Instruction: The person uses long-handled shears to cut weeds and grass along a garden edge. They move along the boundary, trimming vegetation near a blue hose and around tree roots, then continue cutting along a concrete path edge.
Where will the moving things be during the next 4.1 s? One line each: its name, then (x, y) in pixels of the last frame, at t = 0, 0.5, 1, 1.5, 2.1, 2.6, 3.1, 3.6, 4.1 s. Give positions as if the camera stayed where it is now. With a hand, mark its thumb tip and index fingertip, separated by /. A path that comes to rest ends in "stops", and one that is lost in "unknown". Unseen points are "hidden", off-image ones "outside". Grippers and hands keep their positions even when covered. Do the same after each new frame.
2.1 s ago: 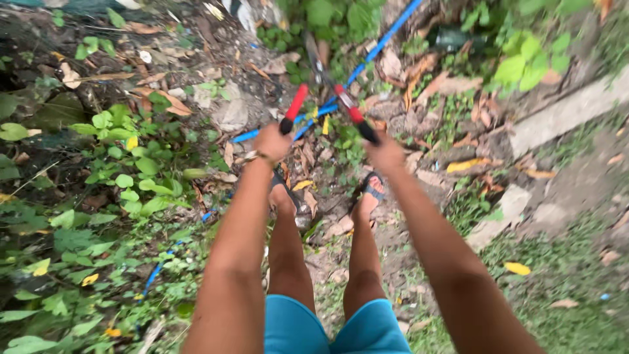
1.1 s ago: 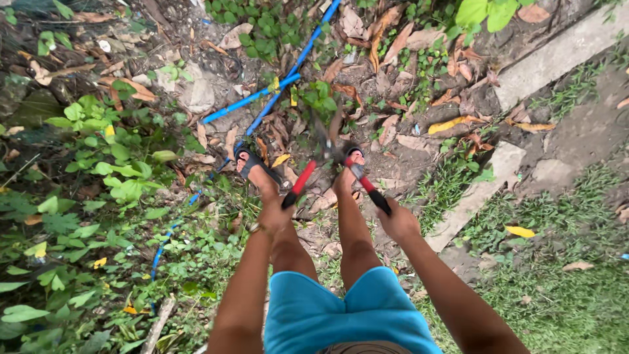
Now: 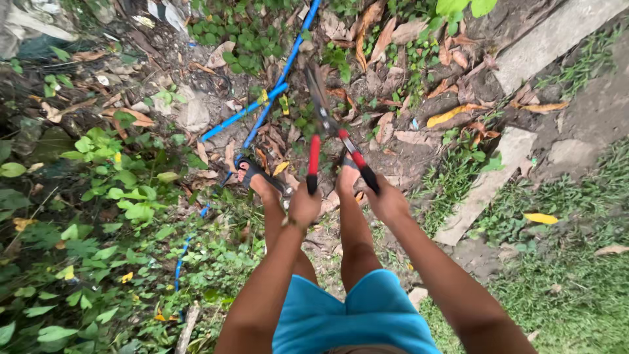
hedge shears with red and black handles: (327, 126) (327, 177) (336, 151) (385, 91) outside (423, 5) outside outside outside
left hand: (317, 188)/(308, 187) (297, 232)/(295, 231) (323, 218)/(316, 209) (346, 154)/(338, 152) (348, 17)/(335, 12) (379, 41)/(376, 27) (445, 46)/(431, 38) (415, 26)/(403, 26) (441, 4)/(426, 3)
right hand: (366, 190)/(376, 177) (391, 216)/(395, 205) (376, 219)/(385, 203) (439, 162)/(446, 149) (398, 44)/(405, 41) (461, 104)/(468, 99) (484, 60)/(494, 55) (536, 25)/(542, 17) (494, 20)/(500, 18)

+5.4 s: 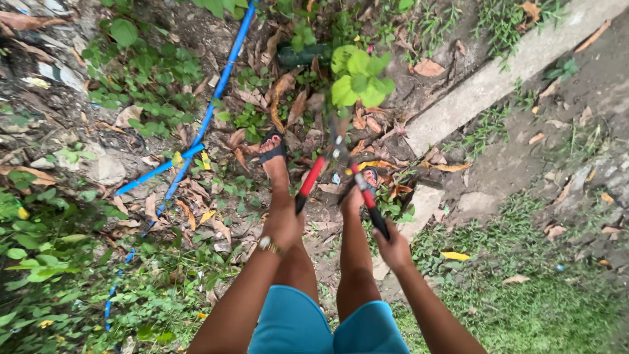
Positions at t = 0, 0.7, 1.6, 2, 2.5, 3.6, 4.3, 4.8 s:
hedge shears with red and black handles: (337, 152) (364, 154) (305, 172) (339, 137) (388, 171) outside outside outside
left hand: (304, 208)/(293, 194) (332, 215)/(322, 209) (287, 240)/(279, 227) (314, 199)/(303, 192) (369, 234)/(356, 224) (377, 44)/(369, 48) (375, 12)/(367, 11) outside
right hand: (376, 231)/(388, 219) (398, 236)/(410, 222) (352, 240)/(363, 225) (363, 211)/(374, 202) (411, 246)/(423, 234) outside outside outside

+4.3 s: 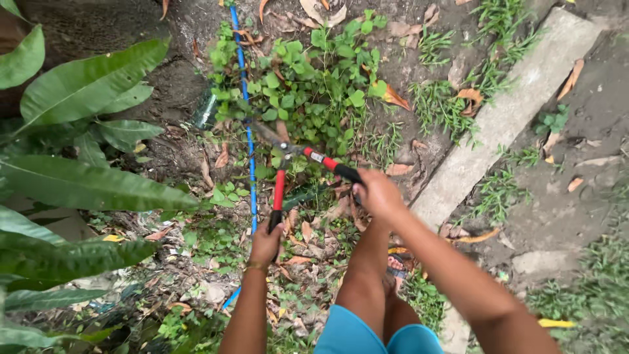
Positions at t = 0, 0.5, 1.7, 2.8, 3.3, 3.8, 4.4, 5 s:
hedge shears with red and black handles: (288, 151) (267, 128) (498, 40) outside outside outside outside outside
left hand: (281, 225)/(280, 221) (278, 194)/(275, 194) (505, 160)/(485, 157) outside outside outside outside outside
right hand: (354, 185)/(357, 167) (314, 186)/(321, 165) (625, 131)/(621, 110) outside outside outside outside outside

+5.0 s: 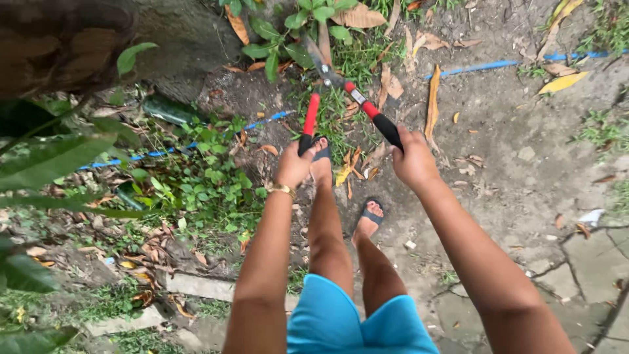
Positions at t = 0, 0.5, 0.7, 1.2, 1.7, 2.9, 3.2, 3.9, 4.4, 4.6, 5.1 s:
hedge shears with red and black handles: (328, 78) (316, 94) (299, 98) (245, 22) outside outside (476, 27) outside outside outside outside
left hand: (312, 153)/(307, 151) (305, 175)/(298, 169) (283, 189)/(277, 180) (253, 125)/(249, 127) (221, 69)/(222, 73) (299, 91)/(290, 90) (434, 124)/(416, 112) outside outside outside outside
right hand: (396, 152)/(401, 130) (360, 191)/(372, 164) (359, 201)/(368, 170) (317, 110)/(319, 88) (330, 47)/(334, 15) (377, 100)/(388, 63) (498, 158)/(499, 140) outside outside outside outside

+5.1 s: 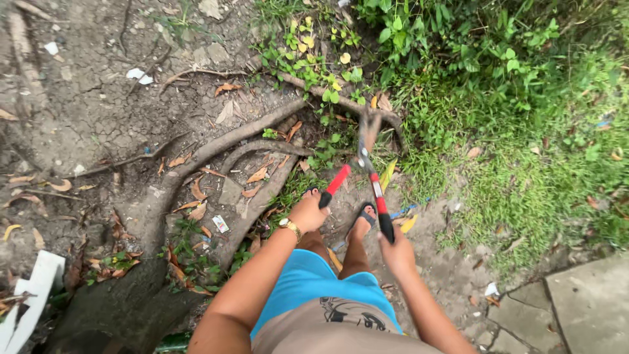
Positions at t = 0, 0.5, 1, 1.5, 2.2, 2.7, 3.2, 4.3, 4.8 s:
hedge shears with red and black handles: (363, 161) (345, 109) (346, 96) (404, 144) (439, 109) (450, 62) (468, 46) (512, 56) (413, 65)
left hand: (332, 206)/(321, 190) (308, 129)/(299, 136) (328, 119)/(320, 129) (380, 193)/(369, 192) (400, 168)/(396, 163) (402, 123)/(397, 119) (428, 110)/(422, 104) (480, 125)/(471, 118) (395, 136)/(383, 128)
right hand: (381, 235)/(390, 230) (395, 139)/(402, 146) (376, 117)/(381, 121) (411, 210)/(420, 201) (485, 167)/(493, 150) (482, 124)/(494, 110) (499, 110)/(512, 94) (530, 139)/(548, 120) (471, 116)/(474, 95)

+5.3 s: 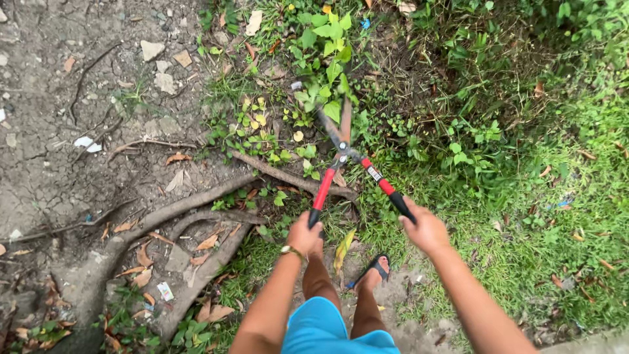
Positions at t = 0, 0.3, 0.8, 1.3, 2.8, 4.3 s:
hedge shears with red and black handles: (344, 152) (334, 130) (332, 132) (341, 64) (489, 177) (421, 194)
left hand: (321, 224)/(313, 216) (313, 197)/(307, 192) (307, 205)/(299, 196) (319, 126)/(309, 123) (439, 213)/(430, 198) (393, 198)/(387, 190)
right hand: (401, 217)/(405, 194) (378, 186)/(382, 164) (379, 205)/(387, 182) (363, 132)/(376, 115) (462, 258)/(477, 246) (386, 279)/(392, 271)

